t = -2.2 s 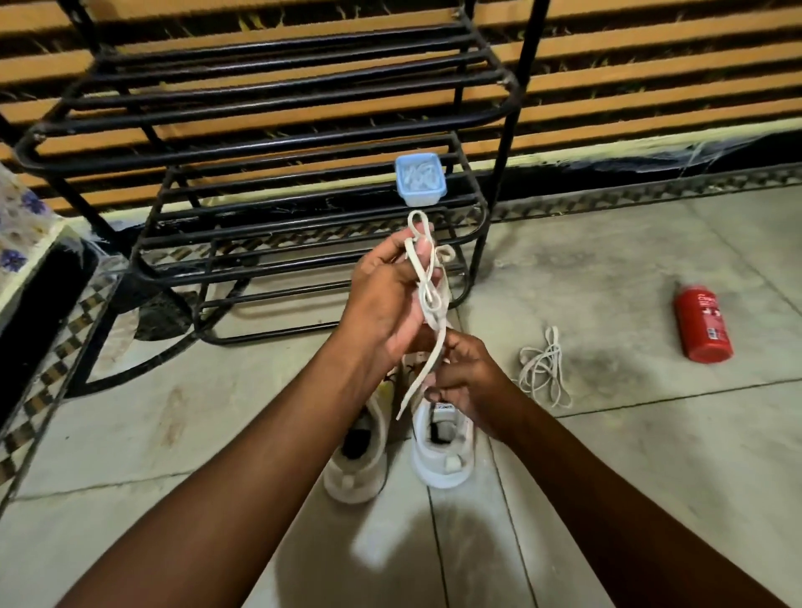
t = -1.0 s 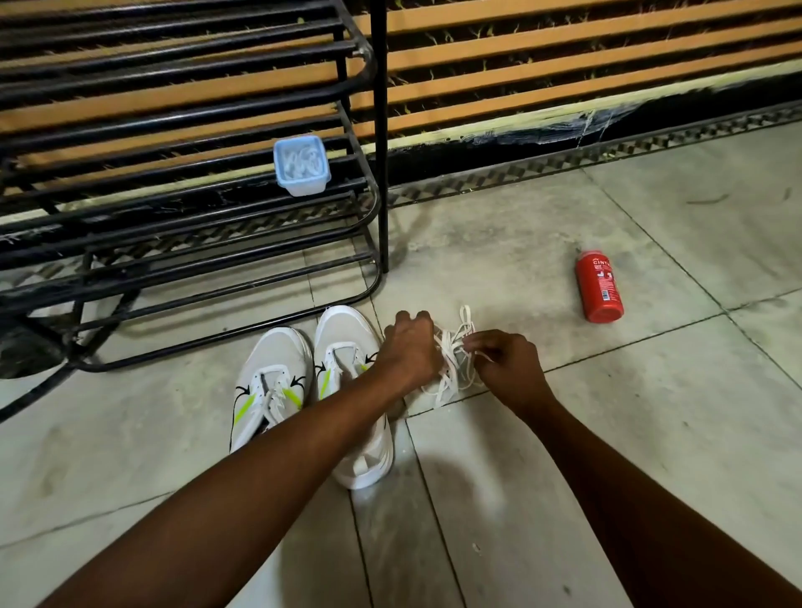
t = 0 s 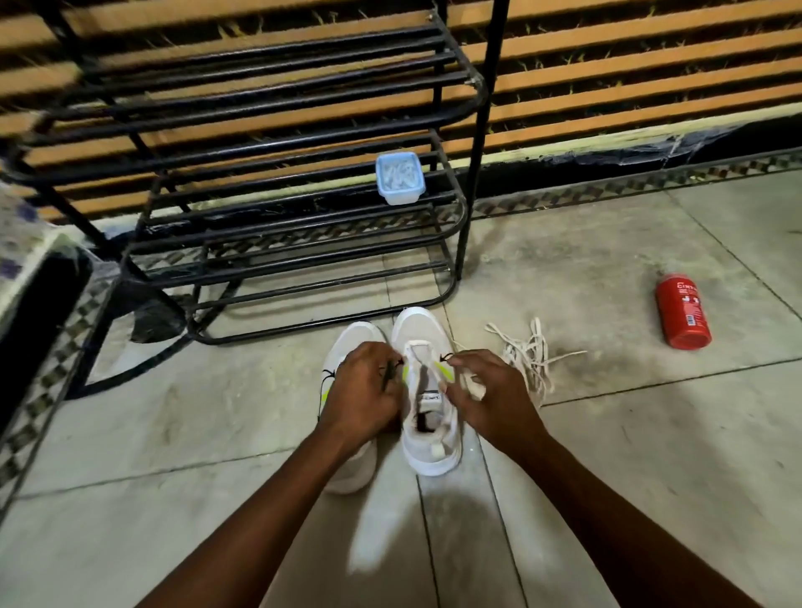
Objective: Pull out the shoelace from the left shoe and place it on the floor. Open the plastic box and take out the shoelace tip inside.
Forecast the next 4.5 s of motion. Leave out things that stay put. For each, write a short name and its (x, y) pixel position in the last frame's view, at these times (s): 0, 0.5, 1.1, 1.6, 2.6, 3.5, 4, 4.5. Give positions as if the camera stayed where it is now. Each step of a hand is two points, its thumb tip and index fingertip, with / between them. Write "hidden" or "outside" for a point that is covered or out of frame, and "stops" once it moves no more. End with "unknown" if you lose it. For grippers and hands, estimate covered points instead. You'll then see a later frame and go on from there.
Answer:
small white plastic box: (401, 186) (401, 186) (401, 186) (401, 186) (279, 320) (261, 372) (291, 384) (245, 386)
blue plastic lid: (400, 173) (400, 173) (400, 173) (400, 173) (283, 314) (269, 367) (296, 381) (264, 386)
bright white shoelaces: (400, 176) (400, 176) (400, 176) (400, 176) (282, 315) (269, 369) (298, 383) (248, 383)
left hand: (398, 381)/(400, 362) (381, 402)/(368, 361) (379, 376)/(363, 348) (382, 204)/(370, 170) (252, 329)/(265, 318) (241, 339)/(257, 342) (285, 346)/(297, 355) (228, 376)/(245, 382)
right hand: (447, 388)/(450, 364) (444, 402)/(433, 370) (432, 374)/(434, 348) (424, 190)/(420, 163) (293, 332)/(302, 288) (270, 378)/(291, 342) (291, 372)/(279, 340) (275, 373)/(268, 355)

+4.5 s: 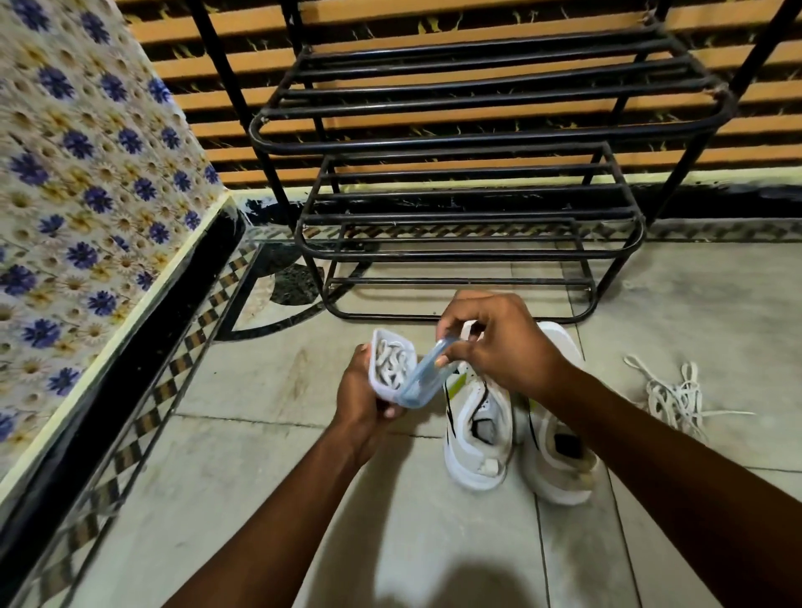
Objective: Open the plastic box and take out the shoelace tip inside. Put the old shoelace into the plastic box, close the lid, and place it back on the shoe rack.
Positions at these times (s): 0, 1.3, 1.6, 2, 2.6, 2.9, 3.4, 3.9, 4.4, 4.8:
off-white shoelaces: (675, 401) (675, 401) (675, 401) (675, 401) (675, 401) (675, 401) (675, 401) (675, 401) (675, 401) (697, 418)
small white plastic box: (392, 366) (362, 405) (350, 395) (344, 383) (441, 397) (498, 383) (665, 470) (706, 510) stops
blue plastic lid: (427, 371) (382, 452) stops
bright white shoelaces: (392, 364) (377, 404) (368, 376) (376, 363) stops
left hand: (380, 353)/(397, 362) (350, 381)/(367, 377) (327, 378)/(343, 381) (321, 366)/(333, 370) (432, 363)/(447, 380) (506, 400)/(481, 356) (672, 509)/(630, 460) (704, 535)/(671, 479) (691, 447)/(712, 414) (661, 434)/(669, 428)
right hand: (439, 361)/(441, 342) (371, 412)/(358, 393) (381, 374)/(384, 364) (394, 366)/(388, 352) (453, 368)/(454, 359) (536, 377)/(527, 355) (712, 457)/(702, 455) (736, 504)/(737, 498) (747, 483)/(761, 492) (758, 492)/(754, 458)

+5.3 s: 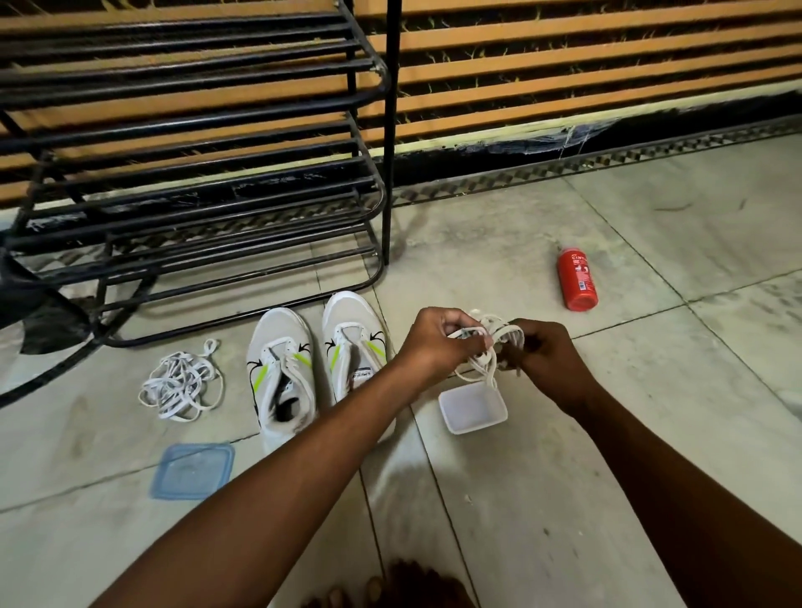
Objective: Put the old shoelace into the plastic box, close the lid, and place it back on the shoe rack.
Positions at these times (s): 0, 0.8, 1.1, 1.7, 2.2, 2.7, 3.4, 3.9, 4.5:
off-white shoelaces: (486, 341) (465, 374) (472, 384) (457, 394) (472, 386) (453, 391) (479, 375) (469, 377) (461, 384)
small white plastic box: (472, 407) (469, 393) (469, 398) (457, 403) (472, 395) (455, 402) (481, 387) (470, 392) (464, 395)
left hand: (486, 342)/(480, 338) (452, 391)/(460, 357) (435, 410)/(456, 397) (434, 416)/(441, 383) (459, 388)/(468, 389) (449, 423)/(439, 383) (455, 387)/(465, 386) (453, 407)/(461, 395) (458, 405)/(457, 405)
right hand: (497, 350)/(492, 348) (484, 394)/(476, 383) (501, 393)/(484, 379) (465, 394)/(460, 394) (489, 389)/(476, 377) (479, 404)/(469, 410) (500, 367)/(510, 360) (484, 389)/(467, 384) (481, 394)/(474, 399)

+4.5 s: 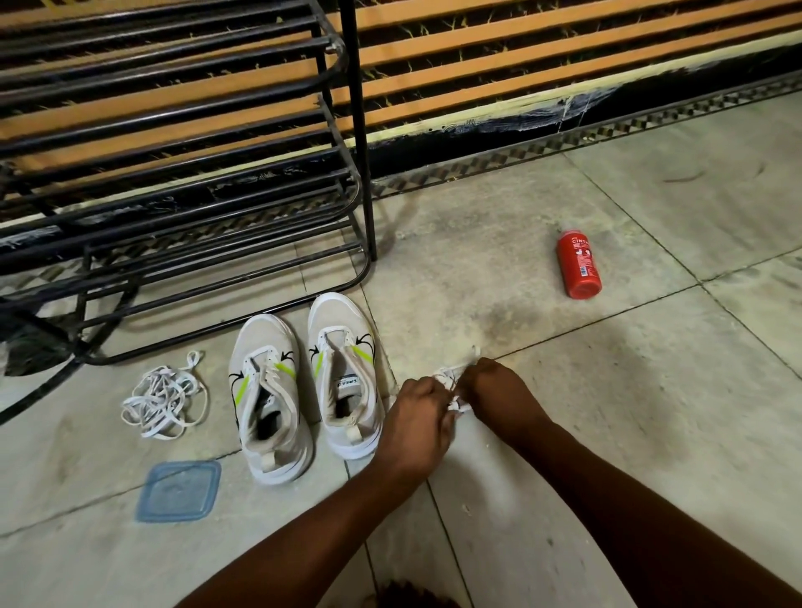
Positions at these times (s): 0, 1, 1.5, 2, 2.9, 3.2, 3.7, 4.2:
left hand: (450, 410)/(449, 409) (442, 401)/(446, 374) (442, 397)/(441, 391) (430, 411)/(443, 412) (444, 406)/(448, 412) (445, 401)/(443, 402) (441, 402)/(444, 372) (439, 405)/(441, 392)
right hand: (476, 395)/(469, 401) (479, 406)/(461, 395) (477, 396)/(460, 391) (478, 401)/(472, 408) (482, 386)/(470, 386) (458, 362)/(466, 357) (472, 399)/(465, 393) (472, 392)/(470, 396)

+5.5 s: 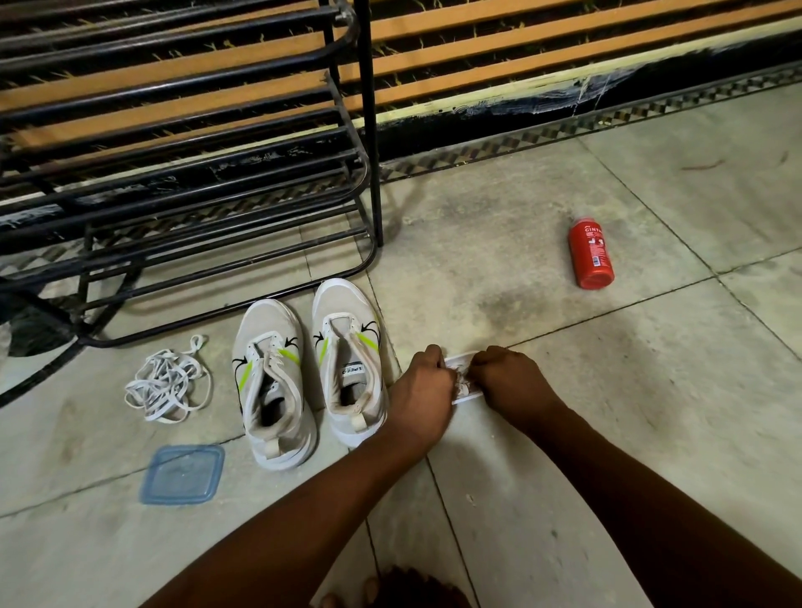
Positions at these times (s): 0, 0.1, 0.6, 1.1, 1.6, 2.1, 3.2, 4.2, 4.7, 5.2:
blue plastic lid: (183, 474) (183, 474) (183, 474) (183, 474) (183, 474) (188, 464) (395, 388) (463, 378) (464, 379) (469, 379)
left hand: (442, 389)/(441, 383) (438, 384)/(439, 373) (439, 385)/(443, 378) (436, 381)/(443, 373) (296, 354)/(296, 337) (227, 470)/(174, 462) (386, 401)/(375, 344) (459, 400)/(441, 369) (453, 409)/(440, 374) (456, 402)/(445, 367)
right hand: (491, 389)/(479, 389) (488, 380)/(472, 381) (481, 398)/(470, 397) (477, 374)/(463, 365) (368, 344)/(363, 332) (319, 380)/(312, 368) (404, 408)/(398, 346) (481, 409)/(464, 358) (490, 414)/(477, 358) (483, 414)/(472, 370)

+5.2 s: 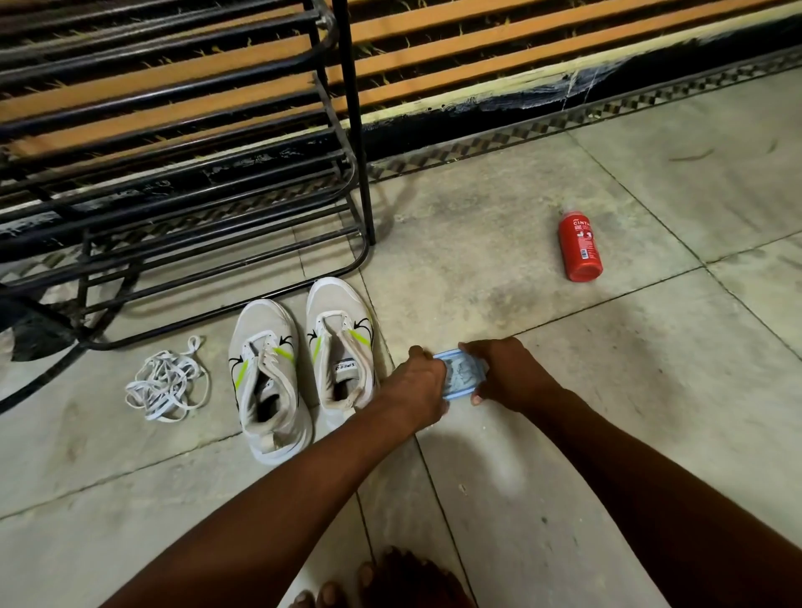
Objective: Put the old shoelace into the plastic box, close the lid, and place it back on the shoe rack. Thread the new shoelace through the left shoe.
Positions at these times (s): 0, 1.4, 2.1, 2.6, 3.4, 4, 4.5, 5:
off-white shoelaces: (459, 374) (289, 188) (281, 137) stops
small white plastic box: (459, 379) (283, 193) (282, 147) stops
blue plastic lid: (459, 372) (273, 187) (275, 135) stops
bright white shoelaces: (167, 384) (167, 384) (167, 384) (167, 384) (167, 384) (157, 380) (158, 382) (133, 378)
left hand: (447, 395)/(436, 362) (273, 208)/(251, 192) (273, 186)/(266, 141) (270, 174)/(259, 136) (193, 299)/(196, 301) (151, 408)/(152, 403) (141, 408)/(147, 396) (92, 337)/(89, 317)
right hand: (473, 406)/(462, 363) (306, 200)/(310, 185) (297, 161)/(299, 139) (299, 160)/(304, 122) (279, 265)/(267, 256) (219, 360)/(207, 363) (221, 367)/(212, 365) (130, 341)/(134, 328)

